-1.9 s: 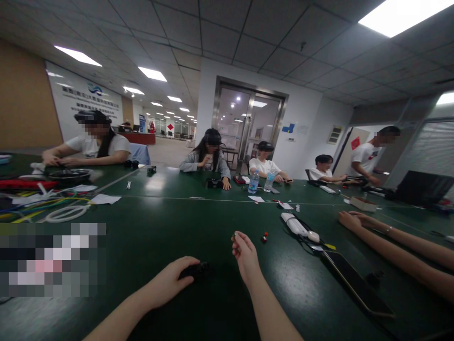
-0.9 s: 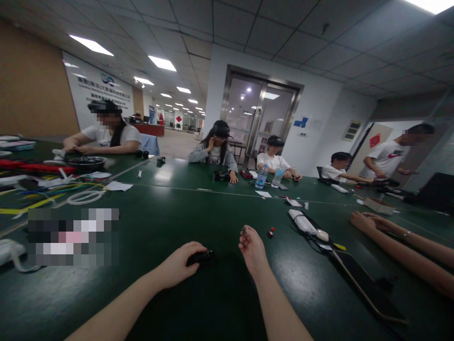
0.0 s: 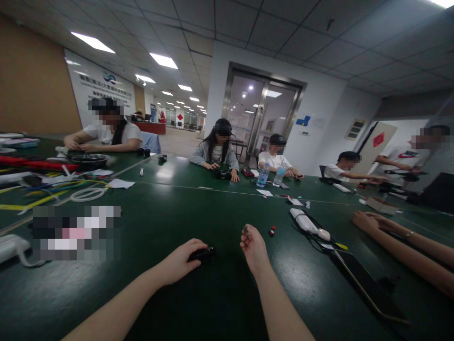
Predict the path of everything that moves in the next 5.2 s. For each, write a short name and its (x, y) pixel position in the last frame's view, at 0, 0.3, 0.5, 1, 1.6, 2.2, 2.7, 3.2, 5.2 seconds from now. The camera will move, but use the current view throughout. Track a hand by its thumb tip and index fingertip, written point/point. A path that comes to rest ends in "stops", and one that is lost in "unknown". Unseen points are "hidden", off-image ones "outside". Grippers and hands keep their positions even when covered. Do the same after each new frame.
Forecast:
small black device: (202, 254) (202, 254) (202, 254) (202, 254) (202, 254) (202, 254) (201, 254) (201, 256) (126, 224)
tiny metallic piece: (245, 230) (246, 229) (245, 228) (245, 228) (243, 229) (230, 231) hidden hidden hidden
left hand: (200, 263)/(209, 249) (199, 263)/(210, 249) (200, 263)/(210, 249) (199, 263)/(210, 250) (199, 263)/(211, 249) (199, 263)/(210, 249) (199, 264)/(208, 244) (200, 264)/(207, 253) (126, 222)/(127, 219)
right hand: (248, 227)/(246, 226) (249, 226)/(246, 228) (248, 226)/(245, 228) (248, 226)/(245, 229) (247, 227)/(244, 228) (231, 235)/(231, 230) (211, 261)/(206, 254) (210, 263)/(205, 256) (227, 244)/(225, 242)

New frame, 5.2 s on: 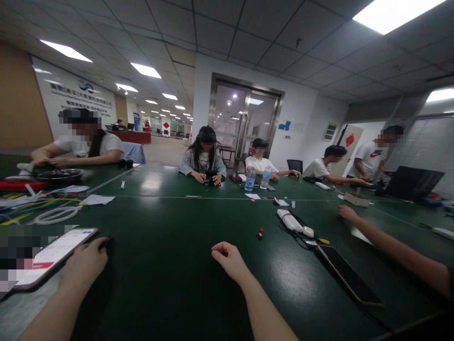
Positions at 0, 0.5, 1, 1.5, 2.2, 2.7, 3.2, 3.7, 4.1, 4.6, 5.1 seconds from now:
small black device: (104, 243) (104, 243) (103, 244) (103, 244) (104, 243) (104, 242) (130, 241) (193, 268) stops
right hand: (214, 253)/(212, 251) (213, 253)/(211, 251) (214, 253)/(211, 251) (213, 253)/(211, 251) (213, 253)/(211, 251) (213, 253)/(211, 251) (212, 253)/(210, 251) (201, 282)/(198, 268) (227, 236)/(226, 234) (230, 233)/(228, 229) (235, 230)/(232, 228)

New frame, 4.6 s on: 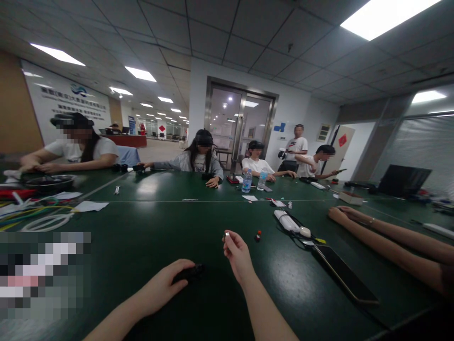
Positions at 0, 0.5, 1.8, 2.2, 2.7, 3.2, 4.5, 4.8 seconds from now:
tiny metallic piece: (227, 234) (229, 232) (230, 246) (230, 247) (222, 240) (222, 239) hidden hidden
right hand: (227, 237)/(225, 232) (232, 233)/(229, 231) (230, 237)/(228, 238) (231, 237)/(228, 239) (226, 237)/(223, 237) (223, 240)/(222, 237) (196, 282)/(193, 275) (196, 279)/(192, 274)

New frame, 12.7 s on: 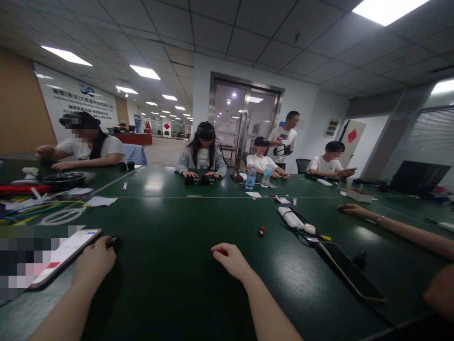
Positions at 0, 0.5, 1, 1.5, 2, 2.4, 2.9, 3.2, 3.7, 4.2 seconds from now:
tiny metallic piece: hidden hidden hidden (209, 246) (225, 235) stops
right hand: (215, 254)/(211, 249) (215, 255)/(211, 250) (203, 274)/(201, 258) (211, 253)/(211, 248) (224, 238)/(224, 233) (227, 236)/(226, 232) (231, 234)/(229, 232) (230, 235)/(229, 233) (228, 235)/(228, 234) (228, 238)/(228, 233)

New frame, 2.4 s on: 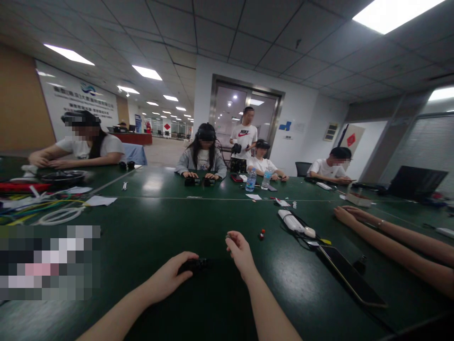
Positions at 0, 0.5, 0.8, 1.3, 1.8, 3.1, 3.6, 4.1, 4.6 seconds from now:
tiny metallic piece: (227, 237) (230, 238) (229, 240) (228, 239) (228, 237) (224, 242) (221, 244) hidden hidden
right hand: (227, 238)/(226, 234) (232, 236)/(229, 234) (231, 238)/(229, 235) (229, 238)/(228, 236) (228, 241)/(228, 235) (224, 243)/(224, 242) (220, 248)/(220, 244) (201, 274)/(197, 266) (200, 275)/(195, 268)

